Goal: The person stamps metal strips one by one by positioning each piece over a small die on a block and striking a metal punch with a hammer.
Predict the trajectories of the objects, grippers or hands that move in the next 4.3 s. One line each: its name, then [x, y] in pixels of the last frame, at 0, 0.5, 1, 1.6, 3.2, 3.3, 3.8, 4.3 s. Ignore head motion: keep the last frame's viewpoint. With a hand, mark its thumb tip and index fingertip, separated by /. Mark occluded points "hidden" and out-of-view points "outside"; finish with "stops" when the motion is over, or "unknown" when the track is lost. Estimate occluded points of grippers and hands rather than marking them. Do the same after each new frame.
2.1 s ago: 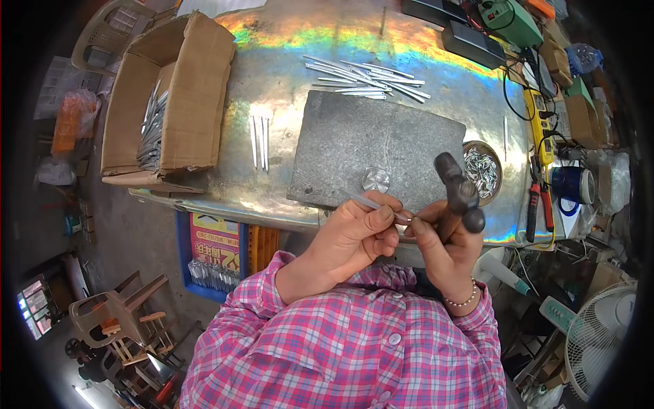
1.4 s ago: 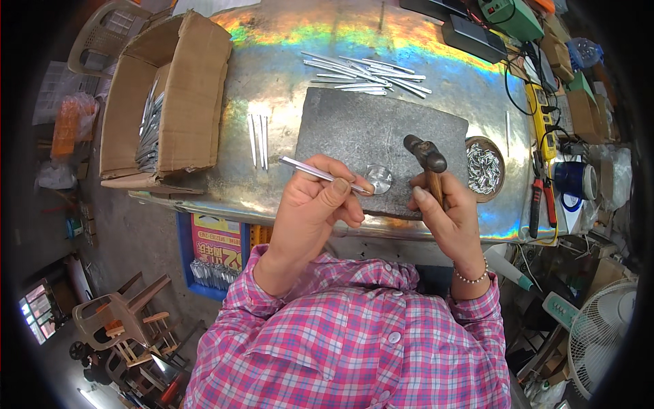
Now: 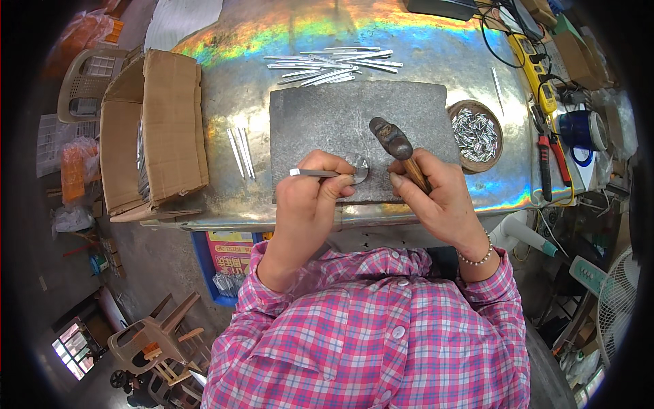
ball-peen hammer with wooden handle: [403, 154] [416, 169] [419, 213] [433, 147] [418, 143] [418, 143] [412, 147] [408, 152]
thin silver metal strip: [322, 174] [369, 195] [371, 185] [284, 176] [230, 151] [230, 147] hidden hidden
left hand: [344, 175]/[346, 174] [354, 185]/[362, 177] [359, 185]/[365, 178] [319, 173]/[333, 179] [245, 162]/[232, 154] [247, 161]/[235, 152] [311, 55]/[313, 46] [353, 46]/[353, 43]
right hand: [396, 181]/[400, 171] [418, 208]/[415, 165] [454, 250]/[438, 206] [423, 184]/[422, 160] [412, 173]/[409, 158] [411, 174]/[408, 159] [405, 177]/[405, 161] [403, 182]/[403, 161]

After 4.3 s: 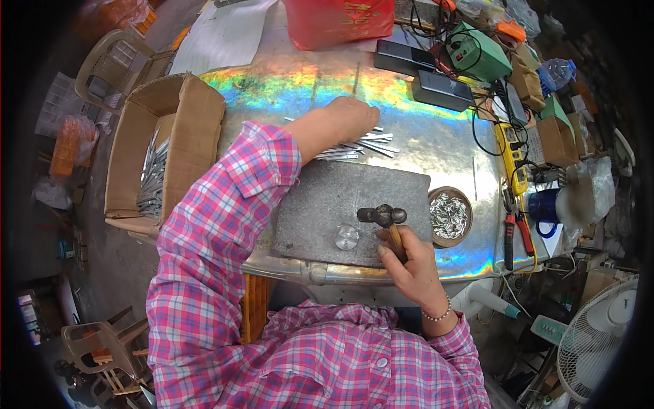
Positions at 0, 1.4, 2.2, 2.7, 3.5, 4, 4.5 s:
ball-peen hammer with wooden handle: [389, 227] [465, 199] [474, 193] [408, 250] [399, 259] [397, 259] [396, 230]
thin silver metal strip: hidden [303, 230] [290, 241] [333, 260] [331, 264] [326, 275] [301, 245]
left hand: [360, 124]/[360, 121] [314, 237]/[310, 229] [310, 254]/[306, 233] [338, 270]/[347, 261] [340, 275]/[345, 270] [350, 289]/[353, 282] [317, 254]/[323, 250]
right hand: [382, 251]/[384, 233] [455, 216]/[462, 209] [463, 210]/[464, 214] [392, 282]/[390, 271] [368, 299]/[370, 285] [370, 295]/[371, 285] [382, 253]/[381, 247]

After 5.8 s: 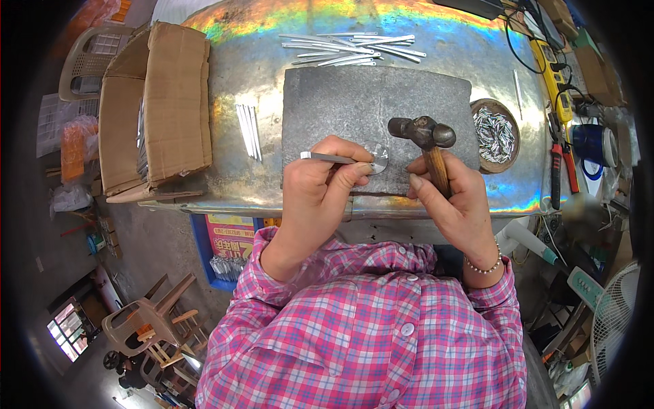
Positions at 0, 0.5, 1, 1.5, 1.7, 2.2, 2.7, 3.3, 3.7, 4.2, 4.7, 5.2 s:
ball-peen hammer with wooden handle: [429, 146] [429, 148] [428, 145] [455, 178] [516, 252] [497, 167] [440, 127] [442, 125] [443, 125] [442, 126] [436, 132] [433, 137]
thin silver metal strip: [335, 158] [334, 156] [399, 202] [388, 187] [394, 185] [317, 148] [287, 152] [285, 147] [274, 151] [224, 134] [190, 136] [190, 136]
left hand: [360, 166]/[365, 160] [362, 167]/[366, 161] [369, 177]/[383, 168] [377, 177]/[380, 169] [378, 177]/[384, 170] [369, 164]/[372, 164] [330, 159]/[344, 164] [325, 161]/[336, 164] [313, 165]/[325, 167] [244, 151]/[234, 140] [316, 269]/[336, 239] [397, 398]/[445, 387]
right hand: [417, 181]/[416, 170] [416, 182]/[416, 171] [418, 180]/[419, 159] [462, 225]/[459, 177] [505, 260]/[491, 219] [477, 212]/[482, 170] [432, 162]/[428, 142] [432, 161]/[428, 144] [433, 160]/[430, 144] [434, 159]/[429, 143] [430, 166]/[428, 148] [426, 163]/[423, 146]

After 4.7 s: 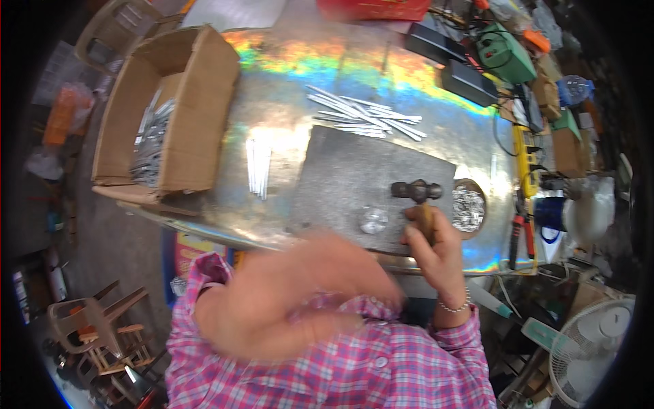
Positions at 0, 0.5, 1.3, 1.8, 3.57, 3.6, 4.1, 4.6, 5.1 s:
ball-peen hammer with wooden handle: [420, 201] [418, 205] [412, 210] [414, 210] [466, 183] [469, 185] [494, 189] [490, 206] [430, 234]
thin silver metal strip: hidden hidden hidden [361, 88] [300, 224] [302, 226] [331, 240] [352, 248] [374, 256]
left hand: [349, 302]/[370, 280] [417, 393]/[452, 377] [361, 98]/[365, 93] [346, 107]/[356, 100] [322, 236]/[324, 223] [323, 237]/[326, 224] [347, 254]/[355, 244] [370, 269]/[376, 254] [387, 271]/[393, 256]
right hand: [411, 229]/[411, 214] [409, 226]/[408, 212] [402, 236]/[405, 216] [408, 236]/[410, 219] [466, 203]/[473, 204] [468, 203]/[474, 204] [476, 207]/[478, 210] [465, 228]/[468, 227] [409, 265]/[409, 254]

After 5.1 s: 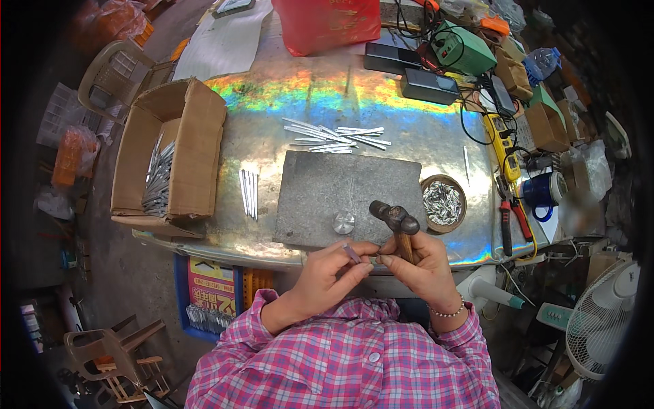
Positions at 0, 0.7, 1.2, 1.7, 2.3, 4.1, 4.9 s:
ball-peen hammer with wooden handle: [400, 228] [415, 226] [406, 235] [392, 232] [396, 206] [392, 210] [477, 291]
thin silver metal strip: [353, 255] [333, 244] [331, 249] [328, 249] [287, 229] [314, 235] [360, 240]
left hand: [365, 266]/[370, 253] [337, 245]/[355, 243] [339, 254]/[354, 248] [331, 253]/[344, 253] [291, 230]/[305, 230] [335, 229]/[339, 227] [348, 238]/[350, 233]
right hand: [384, 258]/[383, 249] [383, 259]/[390, 249] [374, 267]/[376, 256] [373, 264]/[371, 258] [386, 230]/[386, 223] [385, 234]/[385, 227] [419, 296]/[421, 264]

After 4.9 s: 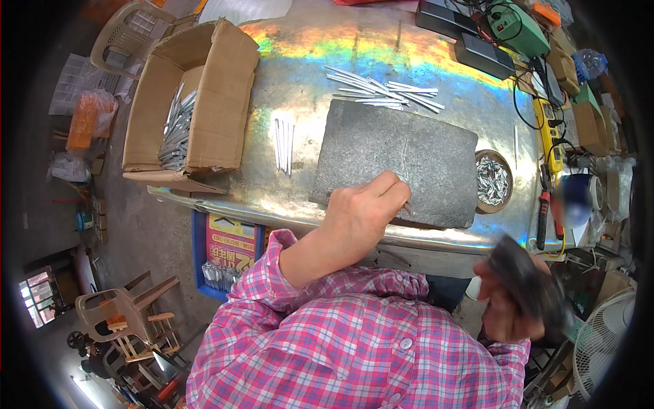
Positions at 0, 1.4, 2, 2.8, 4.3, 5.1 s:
ball-peen hammer with wooden handle: [525, 283] [442, 162] [445, 163] [449, 163] [501, 202] hidden
thin silver metal strip: [407, 209] [357, 172] [366, 180] [367, 181] [248, 132] hidden
left hand: [393, 204]/[398, 199] [373, 183]/[382, 193] [379, 193]/[387, 201] [379, 197]/[387, 207] [247, 150]/[240, 139] [246, 141]/[249, 133]
right hand: [467, 280]/[474, 245] [432, 191]/[429, 180] [432, 191]/[432, 180] [434, 190]/[434, 179] [495, 235]/[497, 225] [309, 184]/[318, 172]

